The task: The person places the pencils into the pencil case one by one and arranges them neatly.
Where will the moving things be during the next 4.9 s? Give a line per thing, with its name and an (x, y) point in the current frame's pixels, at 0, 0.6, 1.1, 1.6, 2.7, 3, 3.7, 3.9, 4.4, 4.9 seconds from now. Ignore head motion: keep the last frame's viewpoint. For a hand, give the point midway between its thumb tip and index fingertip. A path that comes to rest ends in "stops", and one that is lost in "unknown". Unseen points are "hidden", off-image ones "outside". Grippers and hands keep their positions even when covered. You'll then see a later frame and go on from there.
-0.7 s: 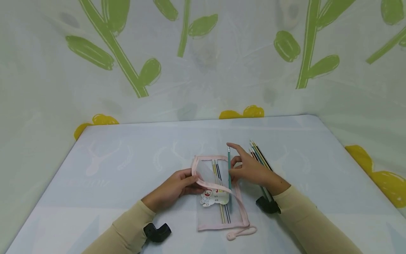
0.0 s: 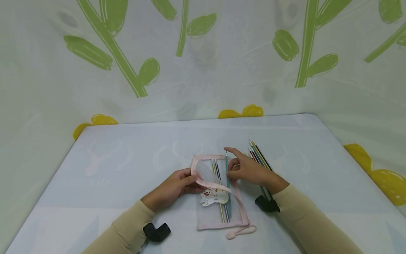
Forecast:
right hand: (224, 161) (222, 164) (221, 166) (220, 167) (219, 178) (218, 179) (218, 177) (220, 174) (226, 164) (235, 156)

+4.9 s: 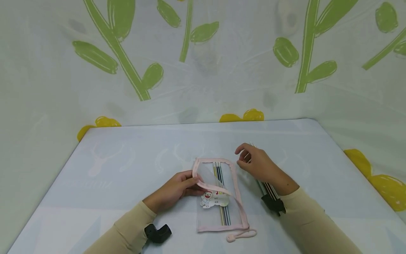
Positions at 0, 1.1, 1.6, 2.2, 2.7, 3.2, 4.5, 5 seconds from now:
teal striped pencil: (259, 186) (259, 186) (259, 185) (259, 185) (258, 185) (257, 185) (253, 177) (252, 173)
right hand: (236, 159) (243, 159) (244, 160) (244, 157) (243, 160) (242, 163) (240, 154) (240, 149)

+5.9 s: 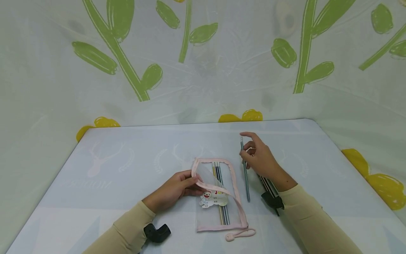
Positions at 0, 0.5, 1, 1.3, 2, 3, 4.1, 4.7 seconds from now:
teal striped pencil: (245, 169) (239, 171) (235, 175) (233, 180) (232, 185) (229, 191) stops
right hand: (239, 143) (236, 145) (232, 150) (229, 154) (227, 159) (223, 167) (222, 170) (221, 177)

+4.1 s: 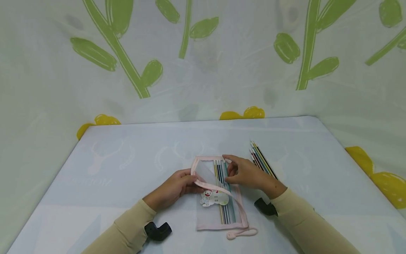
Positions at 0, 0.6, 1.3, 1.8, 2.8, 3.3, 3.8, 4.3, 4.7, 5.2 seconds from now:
right hand: (223, 168) (222, 175) (222, 179) (222, 178) (229, 166) (236, 157) (244, 152) (248, 152) stops

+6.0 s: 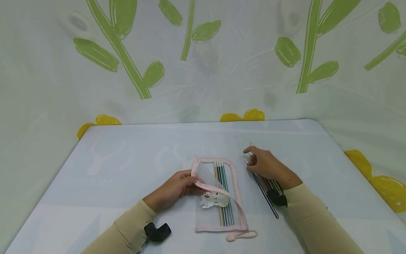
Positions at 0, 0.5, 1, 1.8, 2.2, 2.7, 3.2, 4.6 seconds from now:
black striped pencil: (261, 187) (261, 187) (260, 187) (260, 185) (260, 184) (257, 183) (255, 179) (247, 163)
right hand: (245, 161) (244, 163) (245, 162) (243, 160) (242, 159) (243, 156) (244, 151) (250, 135)

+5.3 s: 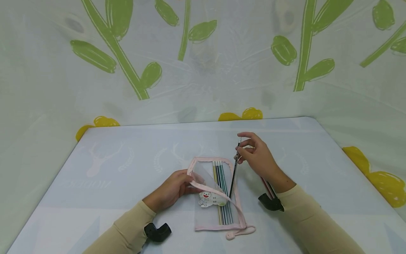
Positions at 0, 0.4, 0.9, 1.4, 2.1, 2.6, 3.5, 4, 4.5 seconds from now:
black striped pencil: (235, 168) (233, 173) (232, 177) (230, 183) (229, 186) (229, 189) (229, 192) stops
right hand: (237, 142) (233, 145) (230, 148) (228, 153) (225, 158) (224, 162) (224, 165) stops

